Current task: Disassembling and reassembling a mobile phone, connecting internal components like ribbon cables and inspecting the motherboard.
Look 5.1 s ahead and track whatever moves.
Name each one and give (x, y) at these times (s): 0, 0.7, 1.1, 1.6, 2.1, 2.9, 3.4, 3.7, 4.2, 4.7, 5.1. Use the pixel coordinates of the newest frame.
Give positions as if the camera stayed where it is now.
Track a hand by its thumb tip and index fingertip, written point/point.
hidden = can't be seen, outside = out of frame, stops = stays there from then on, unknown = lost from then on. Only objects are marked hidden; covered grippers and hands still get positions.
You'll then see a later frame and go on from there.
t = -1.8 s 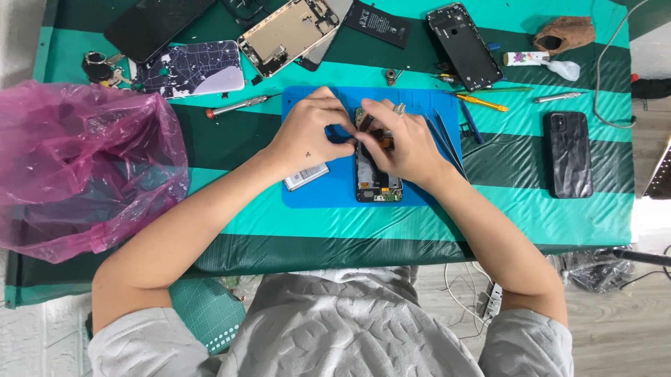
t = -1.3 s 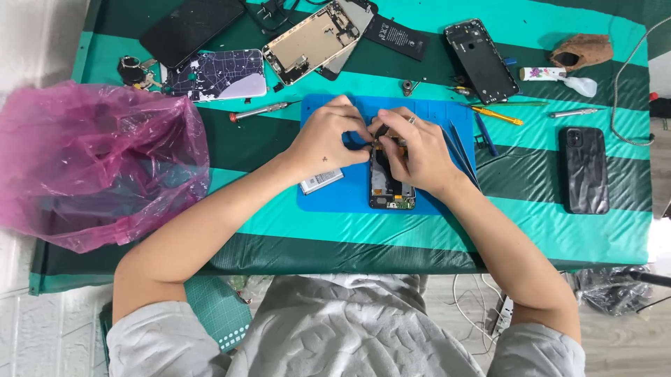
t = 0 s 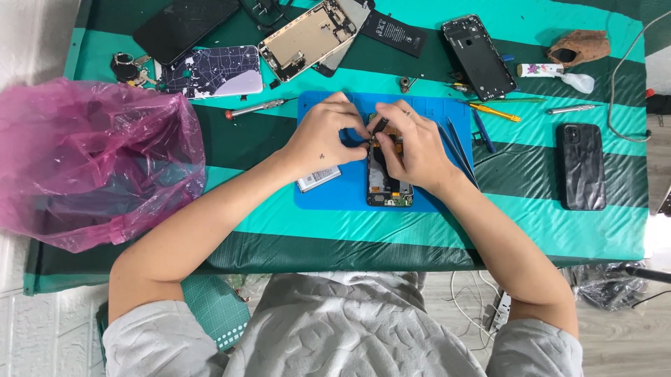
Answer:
black precision screwdriver: (381, 125) (380, 123) (380, 127) (377, 127) (366, 130) (364, 130) (365, 126) (368, 126) (447, 124) (431, 135) (431, 157)
left hand: (369, 142)/(363, 139) (366, 142)/(361, 139) (367, 141)/(361, 140) (366, 141)/(361, 140) (366, 143)/(360, 139) (365, 143)/(360, 140) (365, 143)/(361, 140) (365, 142)/(360, 140) (376, 161)/(385, 112) (374, 210)/(401, 108) (373, 213)/(399, 103)
right hand: (376, 129)/(375, 109) (377, 131)/(377, 105) (373, 131)/(374, 111) (374, 130)/(380, 109) (376, 130)/(371, 113) (372, 131)/(374, 113) (373, 131)/(374, 111) (374, 131)/(376, 106) (442, 126)/(434, 100) (416, 142)/(414, 115) (423, 119)/(405, 112)

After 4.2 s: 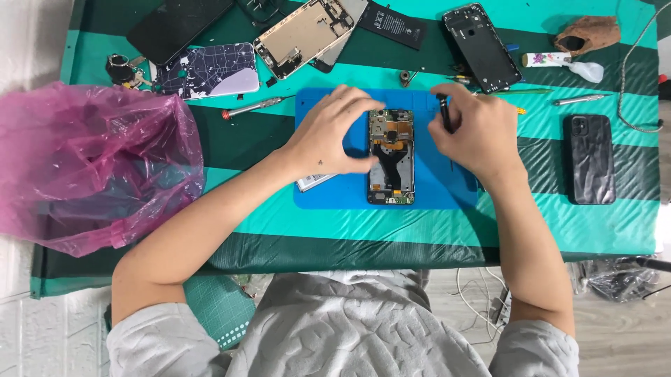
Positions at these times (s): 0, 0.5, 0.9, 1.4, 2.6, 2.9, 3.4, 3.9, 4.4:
black precision screwdriver: (447, 120) (431, 133) (432, 155) stops
left hand: (376, 158)/(384, 108) (374, 209)/(400, 104) (374, 212)/(398, 98) (373, 207)/(407, 107) (374, 204)/(395, 95) stops
right hand: (444, 120)/(435, 94) (416, 137)/(414, 110) (424, 114)/(406, 107) (426, 114)/(413, 96) (416, 116)/(417, 114) (416, 120)/(417, 119) (415, 118)/(416, 113) (414, 112)/(412, 119) (411, 120)/(415, 112)

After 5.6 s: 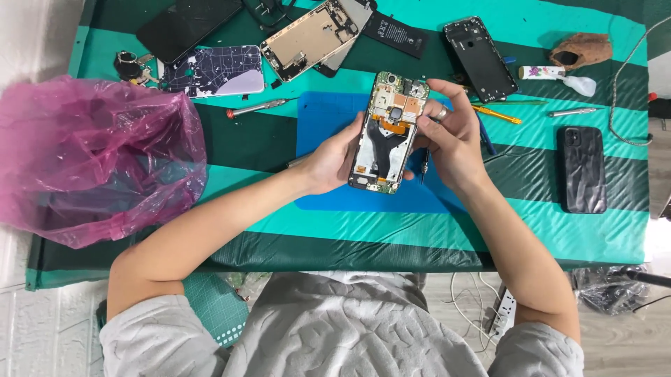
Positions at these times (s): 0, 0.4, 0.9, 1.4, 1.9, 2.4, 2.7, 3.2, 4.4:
opened phone with exposed motherboard: (389, 133) (381, 129) (372, 118) (375, 115) (376, 116) (375, 119) (377, 120) stops
black phone back cover: (480, 59) (480, 59) (477, 55) (509, 44) (464, 88) (411, 106) (386, 118) stops
left hand: (365, 112)/(404, 116) (351, 104)/(405, 129) (346, 100)/(392, 108) (351, 104)/(385, 93) (357, 112)/(376, 94) (366, 120)/(371, 96) (368, 126)/(370, 96) (371, 127)/(374, 95) (378, 139)/(382, 110)
right hand: (421, 118)/(430, 80) (429, 105)/(435, 86) (471, 86)/(478, 76) (542, 54)/(543, 48) (482, 90)/(434, 84) (404, 133)/(413, 105) (379, 147)/(395, 106) (376, 150)/(394, 100) (375, 163)/(400, 95)

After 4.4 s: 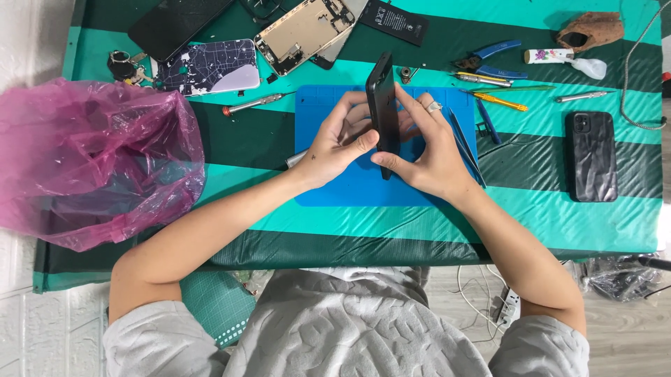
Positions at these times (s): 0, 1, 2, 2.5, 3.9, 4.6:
opened phone with exposed motherboard: (377, 115) (363, 106) (366, 110) (369, 111) (385, 117) (406, 107)
black phone back cover: (385, 113) (365, 104) (368, 108) (371, 109) (385, 114) (406, 103)
left hand: (377, 132)/(379, 101) (351, 104)/(355, 82) (344, 102)/(361, 84) (350, 104)/(361, 87) (380, 141)/(367, 84) (353, 115)/(359, 105)
right hand: (374, 157)/(398, 86) (370, 162)/(406, 169) (396, 144)/(431, 146) (407, 141)/(427, 148) (393, 127)/(385, 119) (423, 115)/(424, 113)

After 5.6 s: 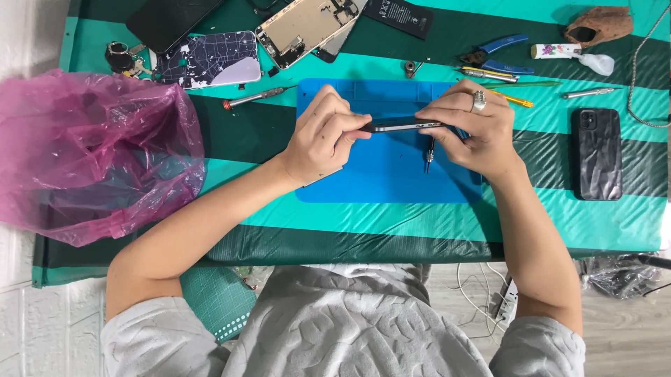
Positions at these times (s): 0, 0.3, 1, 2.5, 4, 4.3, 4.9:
opened phone with exposed motherboard: (398, 126) (396, 117) (393, 118) (383, 144) stops
black phone back cover: (398, 121) (396, 111) (393, 114) (383, 141) stops
left hand: (367, 131)/(370, 121) (372, 127)/(377, 120) (376, 126)/(375, 120) (377, 151)/(382, 144) (382, 146)/(377, 143) (384, 146)/(374, 148) (386, 145)/(378, 149)
right hand: (415, 124)/(416, 118) (424, 116)/(421, 109) (421, 117)/(417, 114) (382, 149)/(384, 140) (379, 139)/(383, 142) (380, 141)/(387, 144) (381, 143)/(388, 146)

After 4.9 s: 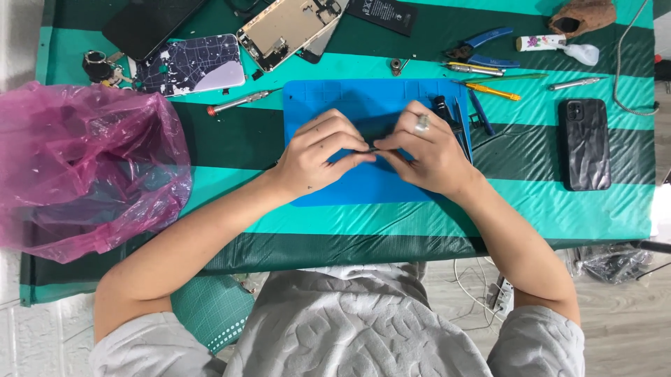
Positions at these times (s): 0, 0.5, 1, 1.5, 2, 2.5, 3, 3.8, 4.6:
opened phone with exposed motherboard: (372, 149) (369, 143) (370, 144) (372, 144) (372, 144) (373, 143) (375, 142) (382, 134) (384, 161)
black phone back cover: (372, 147) (374, 158) (376, 164) (379, 165) (377, 162) (376, 162) (379, 157) (381, 128) (384, 147)
left hand: (375, 147)/(367, 151) (388, 173)/(381, 159) (377, 178)/(373, 165) (378, 180)/(375, 173) (371, 176)/(361, 164) (376, 178)/(367, 174) (369, 171)/(366, 163) (361, 144)/(366, 141) (377, 167)/(378, 165)
right hand: (371, 144)/(378, 147) (378, 160)/(390, 156) (378, 174)/(383, 169) (387, 173)/(388, 175) (389, 171)/(391, 166) (385, 170)/(386, 173) (375, 134)/(371, 121) (401, 130)/(405, 136) (387, 169)/(396, 166)

